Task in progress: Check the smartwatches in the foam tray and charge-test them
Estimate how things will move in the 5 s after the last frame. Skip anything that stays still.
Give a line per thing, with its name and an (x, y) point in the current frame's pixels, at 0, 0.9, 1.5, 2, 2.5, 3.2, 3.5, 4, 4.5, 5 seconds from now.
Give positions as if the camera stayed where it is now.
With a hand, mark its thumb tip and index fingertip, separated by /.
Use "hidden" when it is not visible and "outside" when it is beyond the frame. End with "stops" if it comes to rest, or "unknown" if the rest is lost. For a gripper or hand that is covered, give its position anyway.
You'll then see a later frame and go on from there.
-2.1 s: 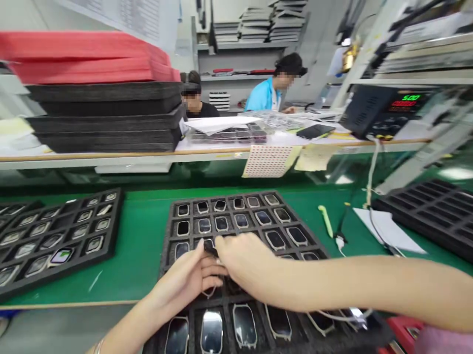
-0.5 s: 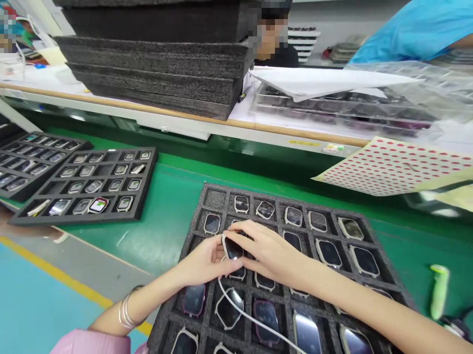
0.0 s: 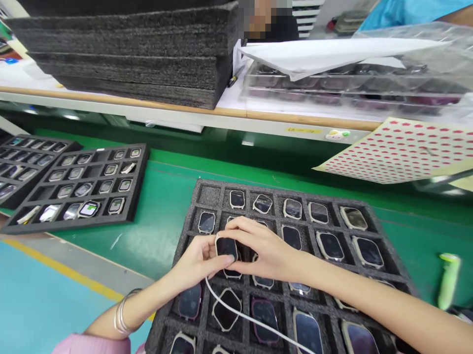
black charging puck with white cable: hidden hidden (228, 247) hidden hidden hidden hidden (233, 256) (247, 252) hidden
silver smartwatch: (227, 249) (228, 250) (211, 198) stops
silver smartwatch: (236, 199) (236, 199) (239, 197) (236, 256) (233, 261) (232, 261) (234, 257) (233, 201) stops
silver smartwatch: (262, 204) (262, 204) (262, 204) (262, 204) (262, 204) (262, 204) (262, 204) (262, 204) (260, 246) (247, 257)
left hand: (239, 256)/(229, 257) (236, 270)/(236, 244) (243, 273)/(235, 256) (248, 284)/(246, 255) (249, 275)/(241, 268) (246, 273)/(238, 270) (245, 276)/(242, 260) (248, 279)/(243, 266) (267, 290)/(261, 259) (266, 268)/(258, 264)
right hand: (230, 260)/(217, 239) (230, 259)/(219, 233) (239, 205)/(233, 199) (244, 266)/(231, 246) (239, 277)/(225, 254) (237, 277)/(226, 250) (240, 268)/(228, 242) (256, 209)/(256, 199) (261, 260)/(255, 231) (250, 274)/(244, 251)

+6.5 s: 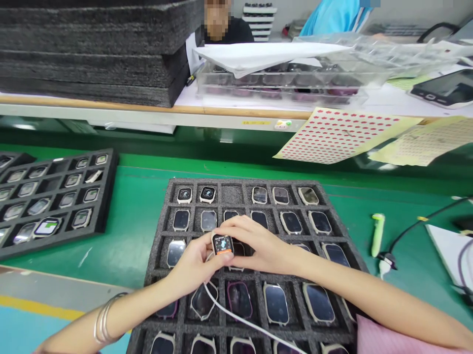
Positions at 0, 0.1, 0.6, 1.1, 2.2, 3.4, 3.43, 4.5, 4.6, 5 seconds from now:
black charging puck with white cable: hidden hidden (225, 243) (251, 225) hidden hidden hidden (269, 222) (269, 223) hidden
silver smartwatch: (223, 246) (223, 246) (229, 195) (234, 192) stops
silver smartwatch: (259, 195) (259, 195) (260, 194) (261, 194) (246, 219) (248, 216) (248, 216) (261, 192) stops
silver smartwatch: (281, 196) (281, 196) (281, 196) (281, 196) (281, 196) (281, 196) (281, 196) (286, 192) (287, 192) (265, 223)
left hand: (233, 252)/(233, 243) (233, 252)/(233, 241) (240, 274)/(234, 250) (266, 244)/(257, 234) (258, 223)/(251, 222) (257, 226)/(255, 214) (258, 225)/(255, 214) (287, 243)/(274, 232) (289, 247)/(276, 232) (286, 234)/(278, 227)
right hand: (228, 263)/(214, 234) (226, 259)/(214, 236) (231, 201)/(226, 189) (260, 202)/(260, 194) (249, 227)/(241, 208) (251, 227)/(245, 206) (251, 227)/(244, 206) (287, 201)/(284, 189) (286, 204)/(283, 190) (271, 235)/(262, 216)

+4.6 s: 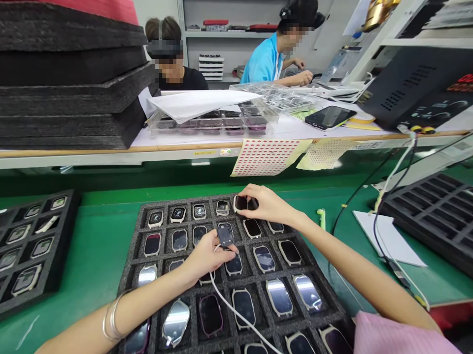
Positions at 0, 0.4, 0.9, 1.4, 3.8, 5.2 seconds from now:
silver smartwatch: (242, 203) (225, 235) (225, 243) (225, 244) (242, 204) (242, 204)
silver smartwatch: (263, 201) (263, 201) (263, 201) (263, 201) (227, 229) (227, 245)
left hand: (241, 252)/(233, 241) (237, 241)/(234, 236) (236, 246)/(232, 249) (234, 247)/(234, 243) (233, 241)/(232, 226) (234, 249)/(236, 243)
right hand: (240, 214)/(236, 202) (229, 245)/(219, 229) (228, 255)/(220, 233) (229, 256)/(220, 233) (226, 241)/(214, 226) (229, 260)/(218, 232)

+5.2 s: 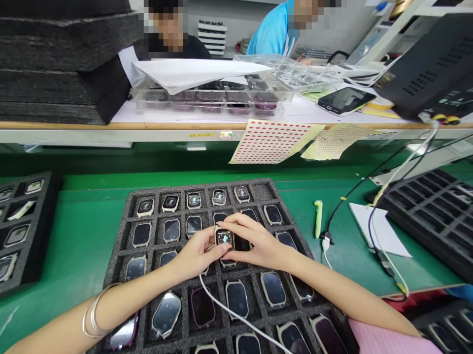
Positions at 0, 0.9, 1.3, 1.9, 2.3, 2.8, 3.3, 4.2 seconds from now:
silver smartwatch: (225, 238) (262, 192) stops
silver smartwatch: (273, 214) (276, 216) (276, 215) (225, 234) (223, 238) (225, 244) (251, 221) hidden
left hand: (232, 244)/(234, 236) (237, 253)/(237, 240) (233, 256)/(235, 243) (237, 245)/(234, 236) (232, 244)/(233, 240) (234, 251)/(235, 244) (241, 264)/(237, 243) (237, 261)/(234, 244)
right hand: (226, 255)/(216, 225) (281, 219)/(272, 204) (278, 223)/(276, 209) (232, 245)/(220, 227) (226, 248)/(217, 232) (228, 256)/(220, 231) (252, 235)/(249, 209) (251, 228)/(246, 212)

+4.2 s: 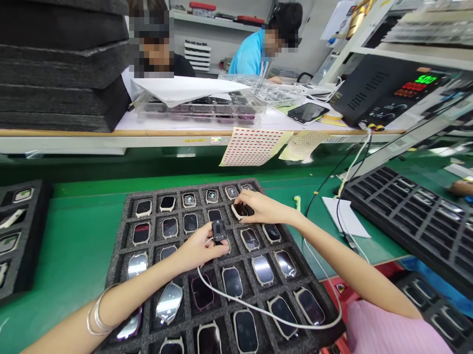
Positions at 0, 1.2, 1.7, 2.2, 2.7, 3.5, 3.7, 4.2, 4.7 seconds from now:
black charging puck with white cable: (219, 231) hidden hidden hidden (205, 245) hidden hidden hidden hidden
silver smartwatch: (242, 209) (218, 233) (217, 232) (221, 234) (242, 211) stops
silver smartwatch: (214, 215) (214, 215) (214, 215) (214, 215) (214, 215) (203, 238) (200, 240) (198, 248) (198, 247)
left hand: (231, 245)/(227, 233) (226, 236)/(224, 234) (227, 235)/(225, 232) (230, 242)/(226, 231) (215, 265)/(214, 249) (209, 253)/(207, 237) (207, 247)/(205, 240) (205, 253)/(203, 252) (206, 250)/(204, 248)
right hand: (241, 219)/(236, 206) (218, 245)/(215, 227) (219, 245)/(214, 226) (223, 247)/(217, 226) (241, 217)/(235, 209) (205, 249)/(190, 234) (200, 252)/(188, 236) (199, 263)/(192, 237) (199, 258)/(190, 235)

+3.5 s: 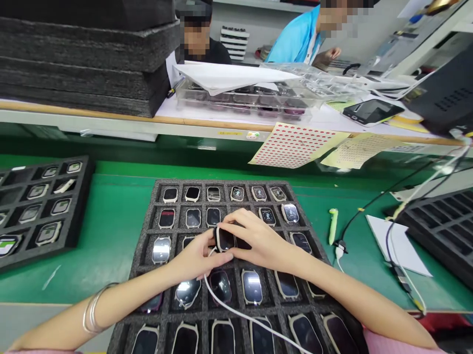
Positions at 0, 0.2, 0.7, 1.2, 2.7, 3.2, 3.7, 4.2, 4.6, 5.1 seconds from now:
silver smartwatch: (225, 237) (223, 239) (221, 247) (222, 246) (245, 212) (243, 213) stops
silver smartwatch: (213, 216) (213, 216) (213, 216) (213, 216) (213, 216) (214, 214) (208, 240) (208, 240) (206, 240) (204, 242)
left hand: (233, 255)/(231, 238) (231, 248)/(228, 240) (230, 254)/(226, 252) (231, 252)/(227, 248) (223, 259)/(224, 242) (216, 253)/(216, 244) (215, 258)/(215, 240) (216, 252)/(217, 238) (214, 249)/(215, 236) (212, 248)/(214, 243)
right hand: (228, 250)/(216, 232) (224, 252)/(213, 233) (223, 263)/(218, 235) (223, 258)/(216, 233) (243, 222)/(241, 205) (215, 223)/(214, 214) (213, 253)/(203, 237) (212, 250)/(201, 233) (212, 248)/(200, 232) (208, 252)/(197, 235)

